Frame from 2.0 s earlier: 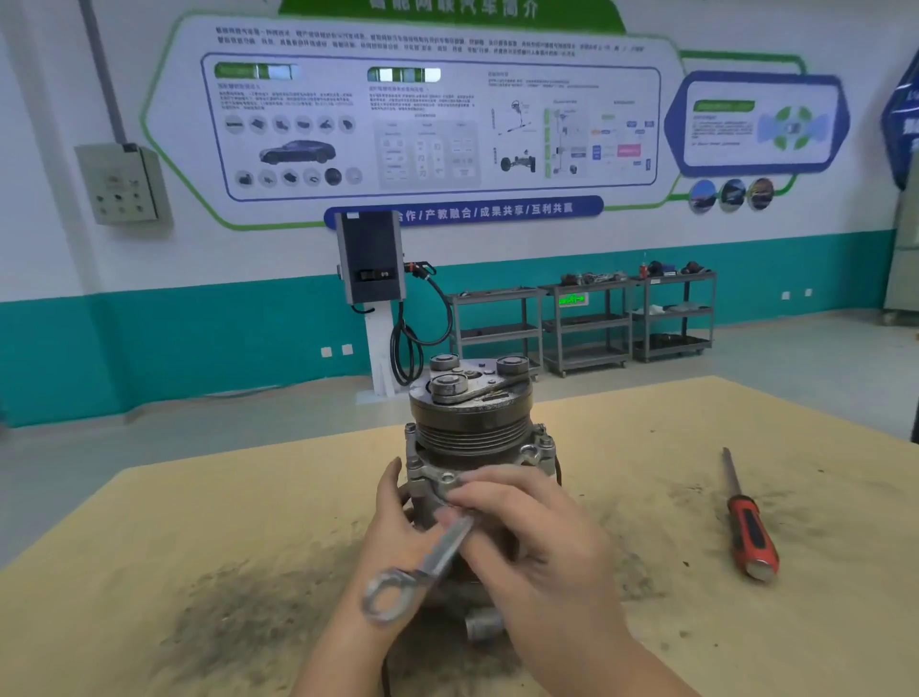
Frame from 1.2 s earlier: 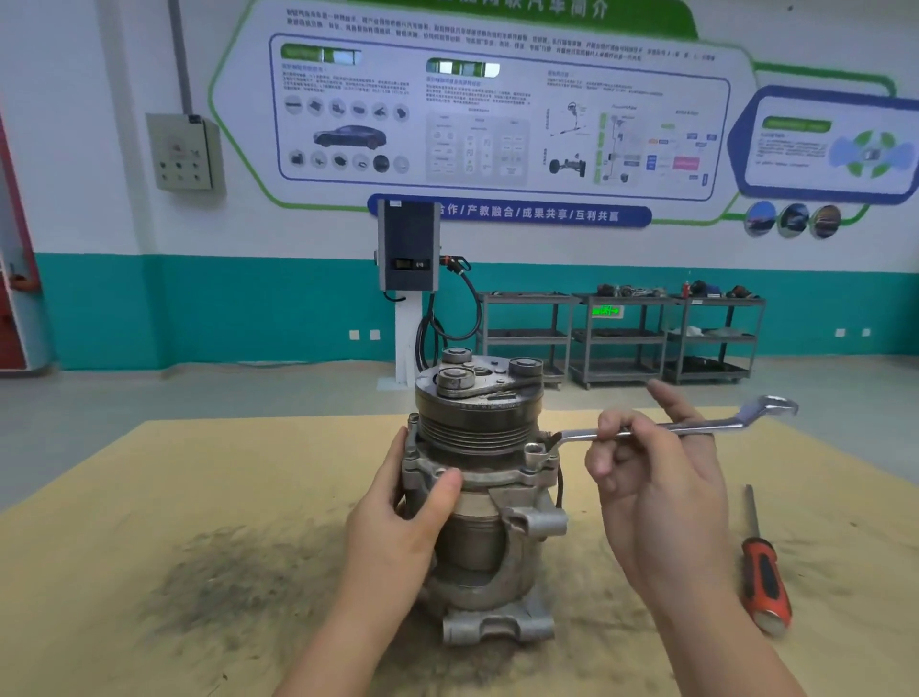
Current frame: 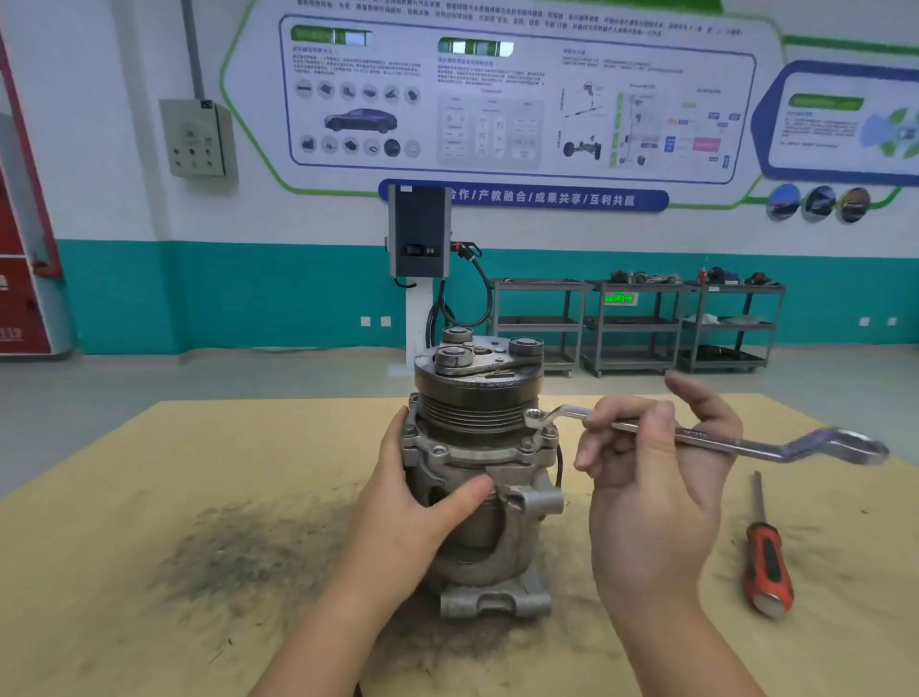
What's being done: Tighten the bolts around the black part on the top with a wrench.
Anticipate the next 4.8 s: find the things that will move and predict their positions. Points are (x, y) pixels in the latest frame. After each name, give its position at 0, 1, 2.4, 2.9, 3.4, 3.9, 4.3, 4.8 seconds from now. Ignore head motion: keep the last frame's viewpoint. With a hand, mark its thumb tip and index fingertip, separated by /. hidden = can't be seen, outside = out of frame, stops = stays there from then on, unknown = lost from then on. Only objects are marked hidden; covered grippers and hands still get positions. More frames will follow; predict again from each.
silver offset ring wrench: (686, 435) (520, 533) (672, 433) (560, 555) (661, 427) (645, 426) (592, 543) (647, 419)
left hand: (491, 485)/(419, 397) (494, 488)/(422, 396) (479, 478)/(408, 393) (481, 476)/(412, 393) (477, 478)/(408, 393) (475, 475)/(415, 389) (473, 482)/(413, 393) (489, 487)/(407, 384)
right hand: (661, 405)/(674, 387) (480, 474)/(485, 484) (629, 406)/(612, 387) (533, 462)/(504, 460) (623, 399)/(612, 381) (606, 399)/(595, 384) (543, 448)/(524, 446) (642, 368)/(612, 371)

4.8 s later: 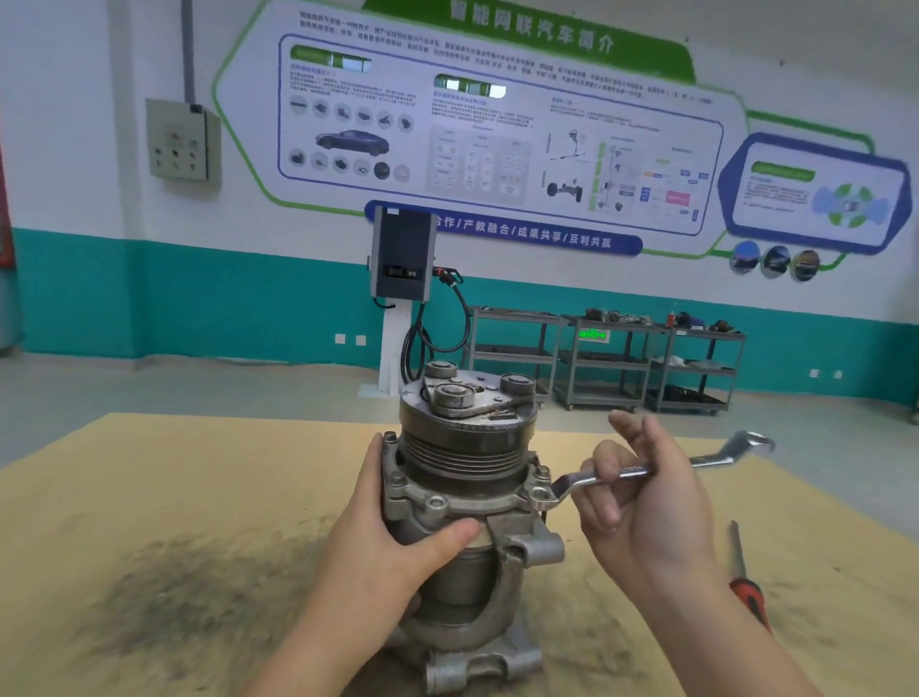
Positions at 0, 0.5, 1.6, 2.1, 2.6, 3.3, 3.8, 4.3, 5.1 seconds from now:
silver offset ring wrench: (643, 470) (608, 454) (621, 457) (622, 458) (677, 545) (663, 571) (712, 444) (634, 457) (663, 535)
left hand: (479, 538)/(393, 417) (477, 539)/(396, 418) (484, 535)/(403, 429) (490, 560)/(394, 417) (501, 538)/(457, 431) (544, 534)/(534, 492) (487, 491)/(396, 401) (473, 503)/(426, 430) (470, 523)/(403, 429)
right hand: (638, 416)/(608, 417) (581, 429)/(573, 417) (586, 445)/(578, 429) (582, 446)/(582, 438) (618, 488)/(606, 484) (612, 503)/(593, 522) (696, 416)/(648, 427) (640, 430)/(632, 439) (619, 482)/(577, 484)

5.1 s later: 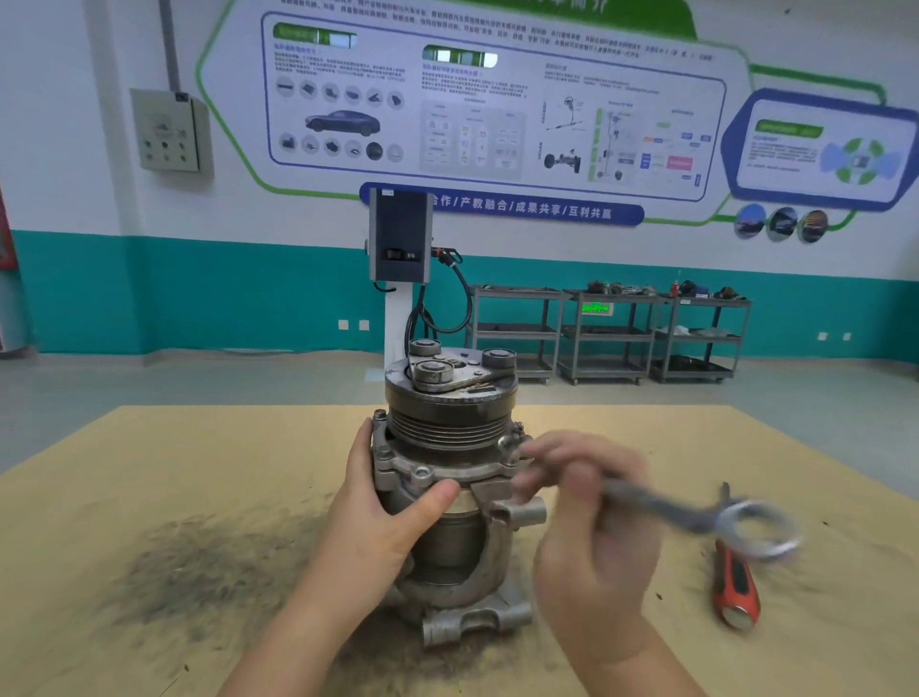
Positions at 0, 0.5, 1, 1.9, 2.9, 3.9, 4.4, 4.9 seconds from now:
silver offset ring wrench: (620, 490) (624, 445) (632, 509) (558, 528) (658, 492) (636, 398) (577, 398) (577, 404)
left hand: (454, 491)/(391, 407) (456, 495)/(391, 410) (463, 505)/(388, 406) (477, 502)/(401, 414) (460, 483)/(388, 389) (510, 451)/(354, 387) (463, 490)/(365, 370) (451, 487)/(355, 405)
right hand: (581, 444)/(543, 448) (638, 423)/(612, 430) (584, 454)/(554, 448) (519, 481)/(502, 484) (617, 448)/(587, 455) (631, 375)/(608, 380) (564, 385)/(564, 382) (564, 392)/(567, 388)

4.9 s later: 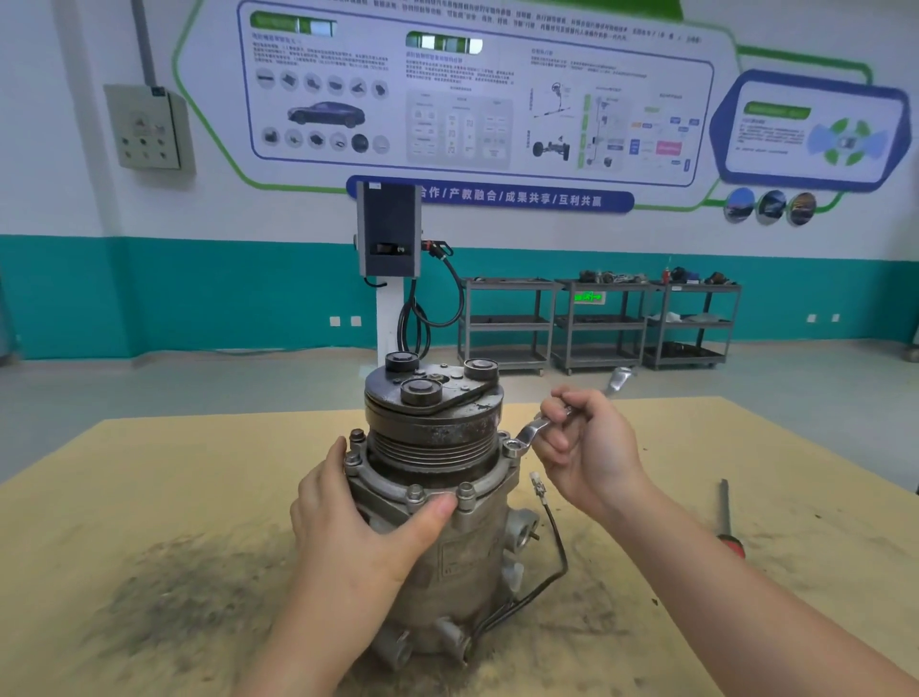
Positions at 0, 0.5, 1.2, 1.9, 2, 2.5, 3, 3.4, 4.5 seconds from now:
silver offset ring wrench: (569, 411) (667, 447) (612, 435) (611, 433) (592, 427) (639, 529) (590, 425) (592, 429) (629, 438)
left hand: (440, 511)/(341, 422) (445, 500)/(344, 420) (436, 510)/(346, 422) (457, 491)/(337, 427) (434, 483)/(346, 414) (432, 518)/(376, 416) (447, 518)/(373, 415) (450, 520)/(378, 422) (443, 487)/(349, 415)
right hand: (556, 399)/(559, 395) (631, 413)/(606, 416) (600, 417)/(593, 419) (600, 414)/(593, 414) (583, 408)/(578, 408) (587, 467)/(562, 464) (580, 408)/(578, 409) (582, 406)/(583, 413) (616, 416)/(612, 419)

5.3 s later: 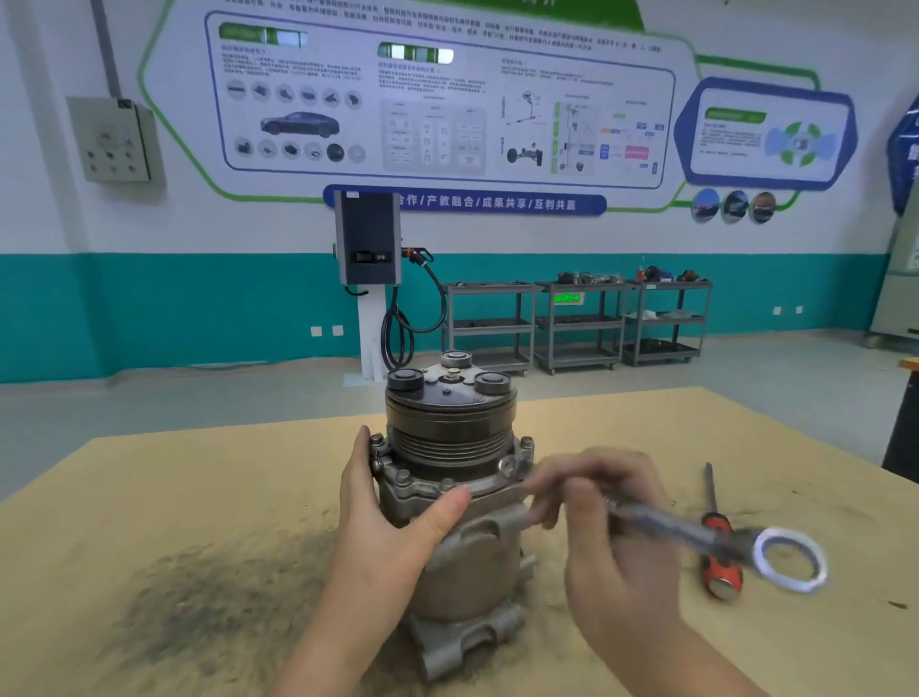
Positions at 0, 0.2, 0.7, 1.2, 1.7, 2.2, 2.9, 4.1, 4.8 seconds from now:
silver offset ring wrench: (639, 516) (643, 429) (651, 455) (667, 422) (592, 425) (693, 429) (611, 434) (670, 536) (620, 435)
left hand: (470, 502)/(370, 410) (476, 493)/(369, 412) (468, 499)/(368, 410) (467, 496)/(367, 412) (472, 512)/(365, 407) (494, 498)/(370, 418) (489, 531)/(421, 416) (478, 533)/(400, 434) (484, 529)/(394, 445)
right hand: (571, 472)/(558, 472) (631, 399)/(621, 411) (638, 421)/(622, 422) (643, 406)/(641, 402) (581, 417)/(588, 414) (676, 409)/(674, 406) (603, 421)/(604, 416) (621, 486)/(607, 488) (612, 427)/(620, 416)

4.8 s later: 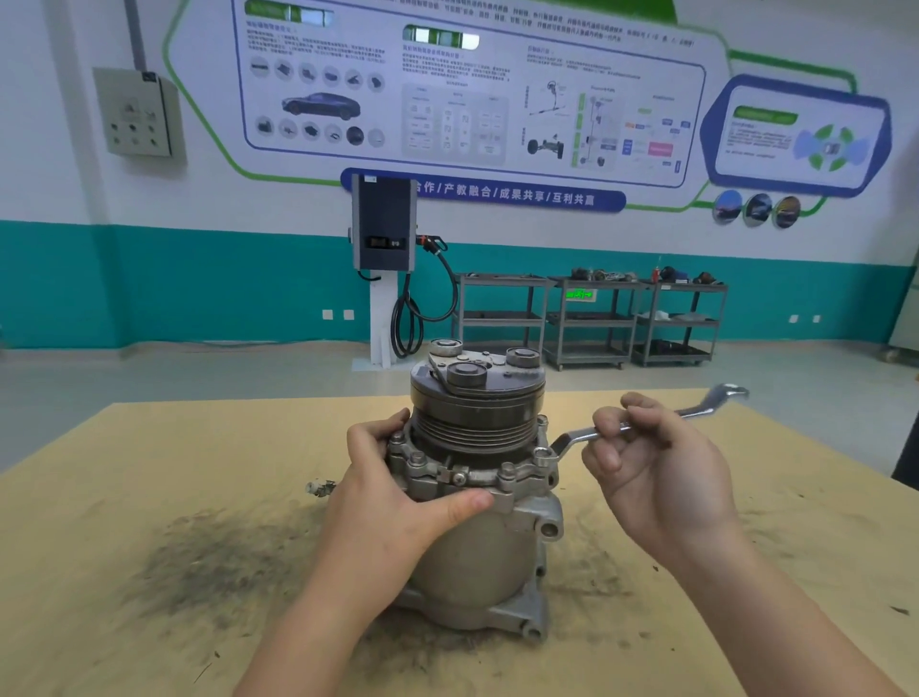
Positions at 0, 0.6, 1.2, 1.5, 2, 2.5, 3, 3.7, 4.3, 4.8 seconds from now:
silver offset ring wrench: (635, 424) (700, 456) (673, 511) (674, 479) (601, 415) (646, 518) (633, 425) (691, 438) (683, 438) (692, 435)
metal compressor with black pulley: (472, 489) (473, 490) (474, 490) (474, 487) (474, 488) (473, 489) (479, 487) (479, 489) (491, 483) (491, 483)
left hand: (498, 503)/(412, 420) (497, 506)/(412, 415) (499, 508)/(406, 398) (502, 509)/(434, 411) (499, 507)/(435, 410) (498, 507)/(427, 407) (503, 508)/(435, 415) (507, 498)/(430, 412) (534, 488)/(398, 402) (511, 478)/(393, 387)
right hand: (626, 416)/(635, 406) (668, 418)/(664, 415) (627, 463)/(603, 466) (608, 433)/(584, 441) (587, 402)/(583, 388) (589, 466)/(568, 453) (627, 406)/(630, 400) (687, 404)/(669, 418) (671, 400)/(649, 414) (662, 404)/(674, 377)

